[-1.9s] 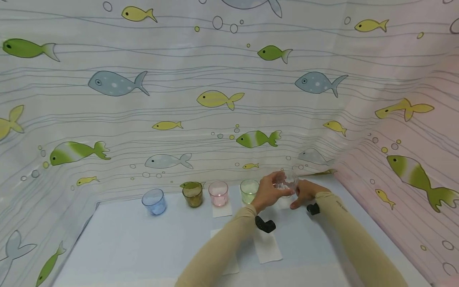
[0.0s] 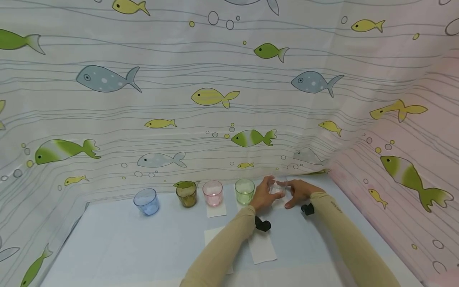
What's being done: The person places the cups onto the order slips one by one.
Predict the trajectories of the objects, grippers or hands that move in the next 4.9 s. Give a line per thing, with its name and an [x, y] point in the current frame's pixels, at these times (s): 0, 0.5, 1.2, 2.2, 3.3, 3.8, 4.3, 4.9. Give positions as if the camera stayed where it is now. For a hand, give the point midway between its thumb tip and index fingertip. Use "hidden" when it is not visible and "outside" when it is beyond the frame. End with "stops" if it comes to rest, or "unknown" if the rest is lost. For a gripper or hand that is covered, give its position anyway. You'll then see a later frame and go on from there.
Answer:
left hand: [275, 185] [271, 177] [236, 199] [135, 192] [137, 200] [138, 198] stops
right hand: [279, 196] [278, 196] [279, 196] [284, 194] [253, 218] [221, 245] [217, 252] [217, 253]

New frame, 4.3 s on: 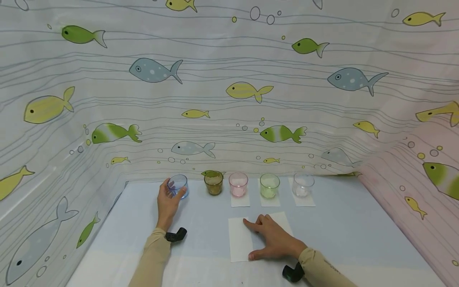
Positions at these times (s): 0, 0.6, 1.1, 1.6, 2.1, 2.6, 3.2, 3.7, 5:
blue translucent cup: [179, 187] [179, 186] [186, 185] [212, 198] [233, 219] [239, 228] [240, 234] stops
left hand: [171, 183] [174, 183] [182, 183] [209, 199] [229, 219] [235, 229] [237, 234] stops

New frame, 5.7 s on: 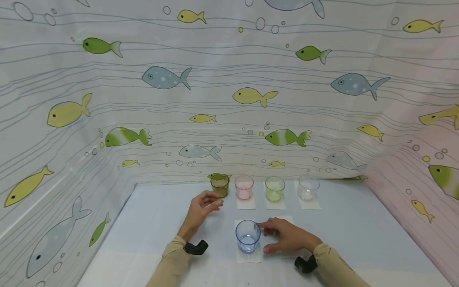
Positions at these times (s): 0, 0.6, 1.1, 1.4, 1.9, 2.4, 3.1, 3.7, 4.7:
olive-brown translucent cup: [220, 186] [220, 186] [220, 186] [220, 186] [220, 185] [218, 185] [229, 177] [260, 192] [295, 225]
left hand: [216, 202] [203, 190] [209, 185] [211, 184] [216, 184] [215, 183] [224, 176] [255, 190] [293, 225]
right hand: [256, 239] [265, 226] [283, 233] [288, 240] [288, 242] [287, 241] [288, 242] [288, 241] [290, 239]

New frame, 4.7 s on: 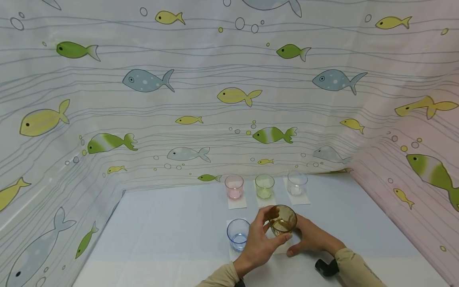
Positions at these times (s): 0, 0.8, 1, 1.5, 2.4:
right hand: [280, 235] [281, 245] stops

